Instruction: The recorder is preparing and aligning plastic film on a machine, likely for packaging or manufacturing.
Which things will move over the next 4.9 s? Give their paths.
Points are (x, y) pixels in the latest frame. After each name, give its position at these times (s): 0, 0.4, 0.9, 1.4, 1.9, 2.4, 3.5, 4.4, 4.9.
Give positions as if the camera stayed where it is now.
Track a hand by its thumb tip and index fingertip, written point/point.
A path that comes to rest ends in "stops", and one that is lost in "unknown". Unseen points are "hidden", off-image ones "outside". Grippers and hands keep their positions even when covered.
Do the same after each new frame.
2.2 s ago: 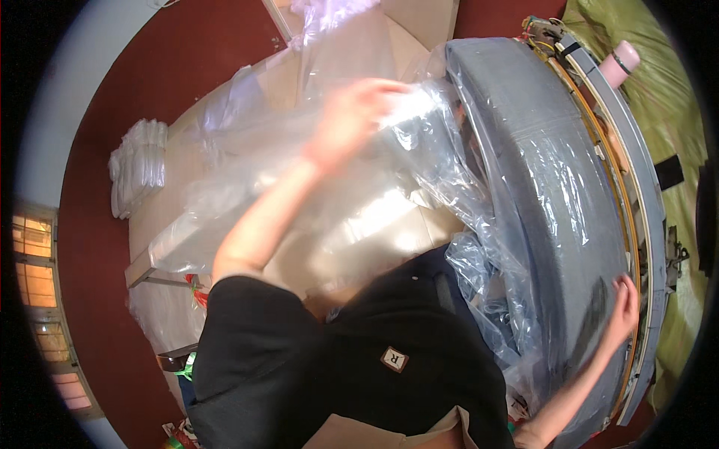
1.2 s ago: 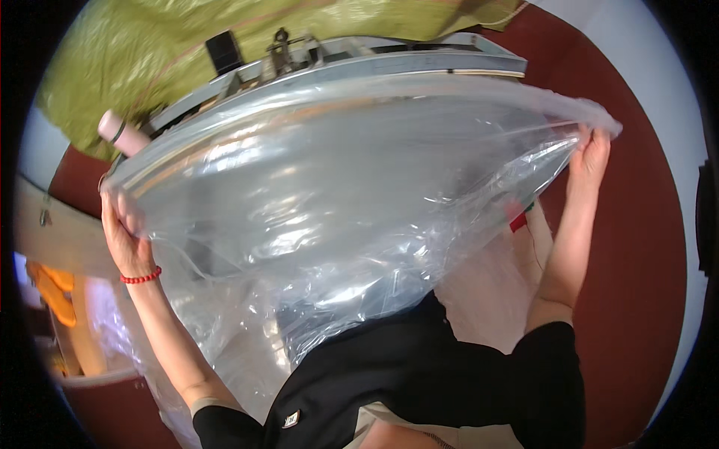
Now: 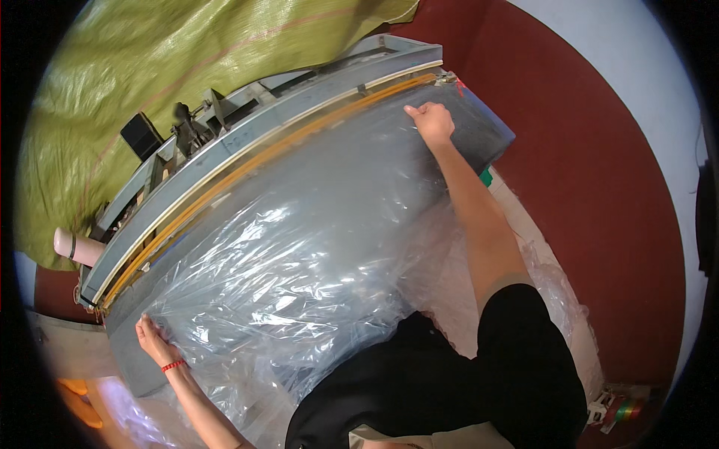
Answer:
clear plastic film sheet: (303, 258) (294, 266) (213, 352) (252, 331) (261, 322) (280, 266) (266, 280) (269, 371) (252, 369)
left hand: (144, 315)/(148, 324) (138, 337)/(139, 343) (79, 385)/(72, 383) (156, 343)/(143, 330) (140, 309)/(133, 310) (113, 310)/(118, 312) (112, 307)/(113, 306) (203, 390)/(203, 389) (93, 393)/(88, 388)
right hand: (410, 112)/(422, 113) (410, 120)/(417, 117) (429, 109)/(433, 106) (496, 115)/(499, 114) (525, 119)/(523, 118) (450, 86)/(451, 87) (467, 80)/(465, 77) (317, 236)/(318, 228) (532, 105)/(535, 107)

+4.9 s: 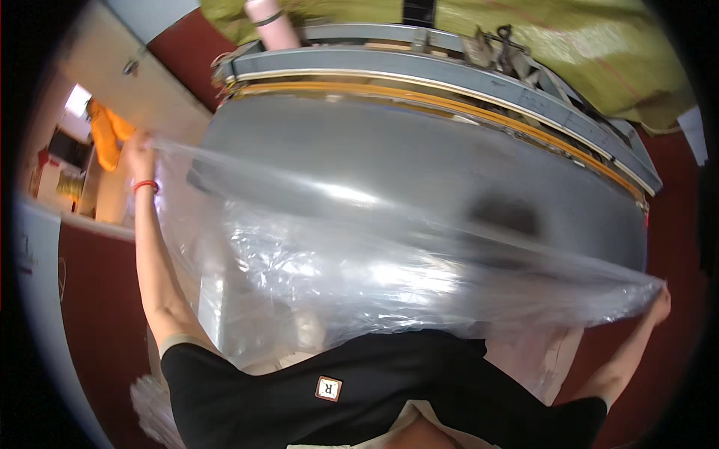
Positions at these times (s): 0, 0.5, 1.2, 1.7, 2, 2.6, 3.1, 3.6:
clear plastic film sheet: (376, 269) (464, 247) (504, 253) (456, 256) (410, 245) (396, 230) (448, 219) (460, 206)
left hand: (148, 141)/(148, 135) (210, 126)/(200, 124) (607, 263)/(602, 260) (225, 220)/(223, 210) (217, 163)/(212, 144) (304, 133)/(300, 126) (252, 105)/(257, 109) (264, 86)/(263, 97)
right hand: (664, 285)/(664, 288) (640, 247)/(641, 251) (643, 241)/(642, 247) (642, 238)/(642, 241) (641, 238)/(641, 243) (656, 257)/(652, 256) (652, 215)/(647, 220) (636, 193)/(637, 199)

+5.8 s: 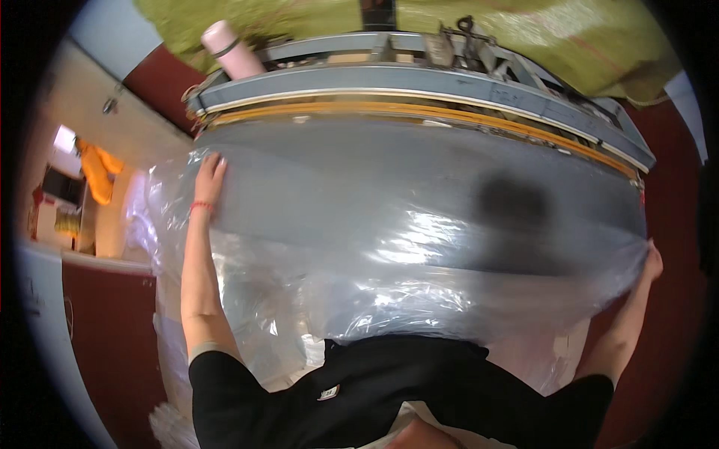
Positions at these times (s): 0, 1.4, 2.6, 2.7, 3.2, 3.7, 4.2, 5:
clear plastic film sheet: (393, 247) (491, 241) (426, 264) (436, 265) (449, 232) (453, 221) (448, 234) (388, 288)
left hand: (216, 155)/(209, 148) (310, 173)/(329, 98) (341, 176)/(329, 163) (340, 177)/(330, 169) (274, 110)/(277, 118) (263, 106)/(264, 111) (268, 121)/(270, 134) (350, 185)/(331, 187)
right hand: (653, 245)/(650, 250) (644, 230)/(645, 232) (659, 239)/(656, 237) (668, 252)/(665, 248) (628, 181)/(626, 184) (627, 169)/(628, 172) (636, 188)/(637, 189) (375, 197)/(368, 191)

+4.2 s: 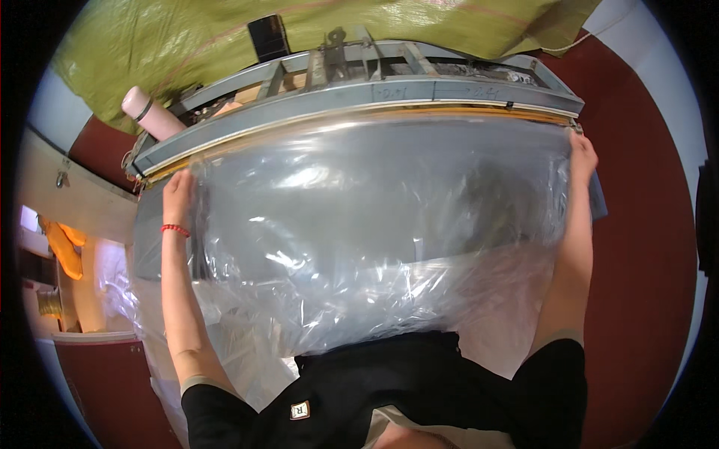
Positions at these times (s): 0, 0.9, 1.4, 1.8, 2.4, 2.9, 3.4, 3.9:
clear plastic film sheet: (371, 236) (304, 303) (314, 280) (288, 255) (383, 241) (435, 244) (400, 254) (329, 259)
left hand: (189, 171)/(195, 183) (245, 219)/(229, 225) (180, 289)/(180, 286) (116, 215)/(108, 216) (153, 179)/(155, 180) (565, 226)/(563, 206) (311, 335)/(326, 315) (191, 248)/(186, 229)
right hand: (573, 135)/(575, 136) (267, 225)/(262, 220) (460, 120)/(458, 120) (601, 167)/(603, 169) (591, 166)/(595, 171) (591, 163)/(591, 166) (590, 163)/(588, 162) (593, 165)/(595, 164)

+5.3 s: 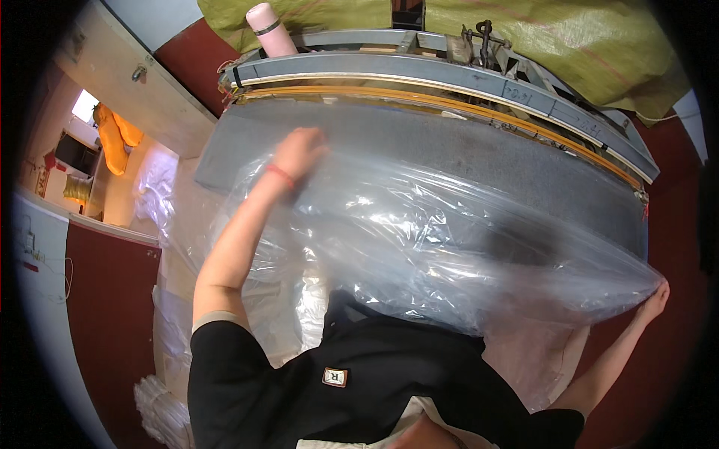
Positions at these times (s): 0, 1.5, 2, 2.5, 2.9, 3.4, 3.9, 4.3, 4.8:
clear plastic film sheet: (427, 241) (424, 208) (394, 224) (441, 249) (423, 234) (426, 228) (427, 229) (433, 226) (447, 214)
left hand: (323, 151)/(321, 141) (275, 106)/(272, 104) (240, 176)/(237, 165) (314, 234)/(325, 229) (280, 146)/(274, 130) (294, 162)/(285, 147) (284, 118)/(269, 107) (329, 136)/(327, 122) (289, 96)/(289, 101)
right hand: (665, 284)/(664, 278) (582, 107)/(594, 103) (561, 173)/(563, 177) (623, 233)/(623, 238) (622, 233)/(623, 238) (623, 234)/(623, 239) (625, 240)/(625, 245) (631, 241)/(630, 243) (615, 174)/(615, 177)

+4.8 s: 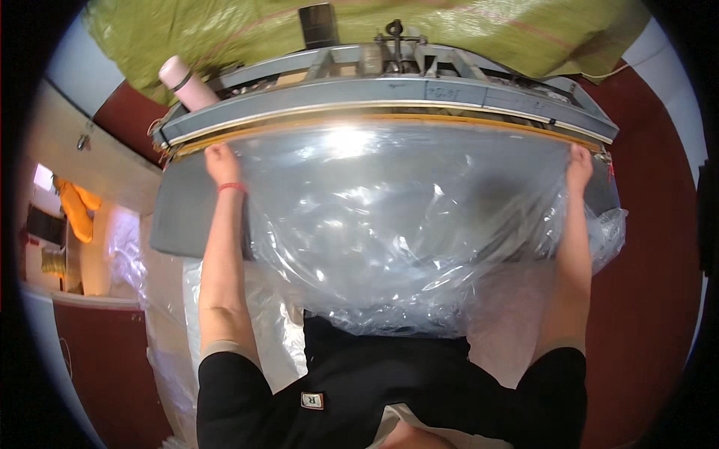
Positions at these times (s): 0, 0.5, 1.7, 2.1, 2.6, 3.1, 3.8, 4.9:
clear plastic film sheet: (399, 230) (402, 220) (365, 272) (331, 271) (322, 229) (277, 257) (234, 301) (142, 325)
left hand: (222, 142)/(223, 147) (216, 138)/(216, 142) (332, 236)/(319, 231) (159, 264)/(160, 262) (185, 186)/(168, 180) (131, 210)/(134, 210) (133, 310)/(130, 308) unknown
right hand: (574, 145)/(573, 147) (577, 138)/(577, 142) (337, 145)/(331, 137) (574, 136)/(572, 134) (612, 195)/(616, 203) (620, 170)/(620, 182) (441, 89)/(439, 86) (356, 49)/(344, 33)

